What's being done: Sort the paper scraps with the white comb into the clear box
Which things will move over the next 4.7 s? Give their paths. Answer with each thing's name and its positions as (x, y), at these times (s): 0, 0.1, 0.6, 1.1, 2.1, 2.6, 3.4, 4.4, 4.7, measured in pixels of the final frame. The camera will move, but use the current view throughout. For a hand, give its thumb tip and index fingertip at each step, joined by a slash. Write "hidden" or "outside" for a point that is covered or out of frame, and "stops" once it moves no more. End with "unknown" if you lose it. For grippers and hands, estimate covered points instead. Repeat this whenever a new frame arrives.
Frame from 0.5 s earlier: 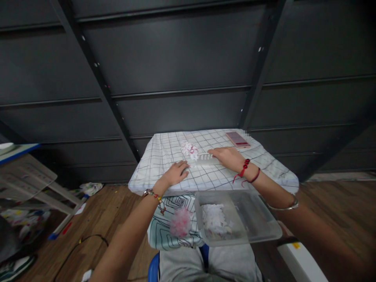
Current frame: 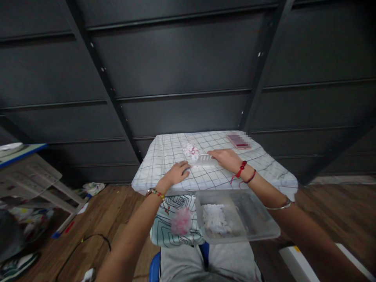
white slotted plastic comb: (204, 161) (205, 161) (210, 164) (212, 166) (210, 158) (196, 165) (191, 171) (206, 154) (210, 157)
left hand: (189, 172)/(192, 168) (189, 172)/(191, 168) (189, 173)/(192, 163) (189, 173)/(191, 164) (180, 178)/(179, 169) (169, 176)/(170, 168) (166, 177)/(167, 168) (178, 167)/(178, 161) (178, 167)/(178, 161)
right hand: (216, 157)/(207, 156) (218, 158)/(209, 156) (220, 159)/(212, 157) (221, 161)/(213, 159) (219, 154)/(212, 152) (202, 160)/(197, 161) (200, 166)/(194, 166) (215, 148)/(209, 149) (218, 152)/(212, 152)

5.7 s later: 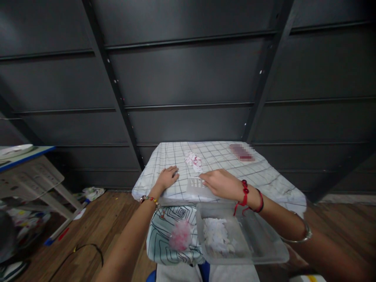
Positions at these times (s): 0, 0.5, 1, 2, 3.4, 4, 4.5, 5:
white slotted plastic comb: (200, 186) (212, 164) (213, 168) (219, 169) (205, 164) (204, 169) (210, 173) (214, 175)
small white paper scrap: hidden hidden hidden hidden hidden (196, 177) (200, 183) (202, 185)
right hand: (205, 183)/(204, 183) (219, 160)/(215, 160) (222, 164)/(216, 164) (227, 165)/(221, 164) (213, 160)/(207, 159) (212, 165)/(206, 165) (219, 168)/(213, 170) (221, 170)/(216, 171)

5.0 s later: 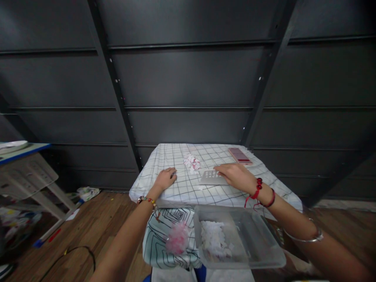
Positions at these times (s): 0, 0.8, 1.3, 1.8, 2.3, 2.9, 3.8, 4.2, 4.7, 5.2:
white slotted plastic comb: (213, 178) (221, 185) (226, 178) (234, 192) (214, 172) (209, 168) (207, 174) (206, 175) (206, 179) (207, 180)
small white paper scrap: (201, 187) (208, 196) (215, 198) (220, 218) hidden hidden hidden hidden hidden hidden
right hand: (221, 173)/(215, 174) (228, 178)/(220, 180) (236, 172)/(228, 171) (240, 184)/(233, 185) (223, 169)/(220, 170) (217, 165)/(212, 164) (214, 171)/(211, 171) (213, 173)/(210, 174) (213, 176)/(208, 175) (214, 178)/(212, 178)

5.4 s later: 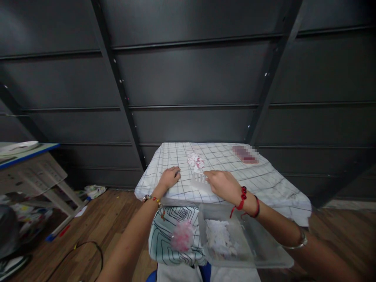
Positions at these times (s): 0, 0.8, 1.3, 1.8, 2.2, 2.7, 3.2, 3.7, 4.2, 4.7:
white slotted plastic comb: (201, 182) (214, 166) (211, 161) (212, 163) (210, 167) (209, 172) (212, 171) (212, 170) (209, 170) (207, 168)
right hand: (209, 179)/(206, 180) (220, 161)/(216, 159) (221, 160)/(213, 156) (222, 165)/(213, 161) (222, 168)/(212, 163) (220, 169)/(210, 166) (223, 169)/(215, 165) (225, 169)/(216, 165) (222, 169)/(213, 166) (219, 168)/(211, 166)

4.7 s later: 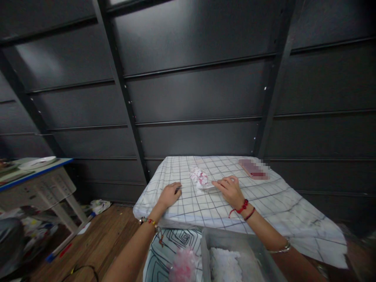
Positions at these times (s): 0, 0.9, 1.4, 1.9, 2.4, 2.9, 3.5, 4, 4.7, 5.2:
white slotted plastic comb: (209, 186) (215, 186) (214, 187) (213, 189) (222, 188) (225, 197) (229, 203) (210, 194) (209, 189) (212, 180)
small white paper scrap: (198, 193) (198, 193) (198, 193) (200, 194) (209, 198) (213, 209) (225, 247) hidden hidden hidden
right hand: (223, 186)/(213, 183) (227, 185)/(217, 181) (226, 186)/(216, 182) (226, 187)/(217, 185) (235, 183)/(224, 181) (237, 188)/(226, 188) (244, 197)/(232, 197) (222, 190)/(215, 190) (223, 185)/(214, 183) (221, 177)/(214, 175)

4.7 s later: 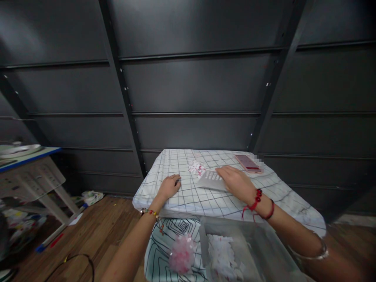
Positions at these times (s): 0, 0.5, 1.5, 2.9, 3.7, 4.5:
white slotted plastic comb: (211, 181) (213, 172) (201, 177) (212, 189) (222, 175) (213, 175)
small white paper scrap: hidden hidden (193, 186) (203, 202) hidden hidden
right hand: (225, 177)/(216, 175) (222, 170)/(214, 168) (210, 171)/(204, 171) (224, 181)/(215, 185) (231, 171)/(223, 169) (222, 172)/(214, 171)

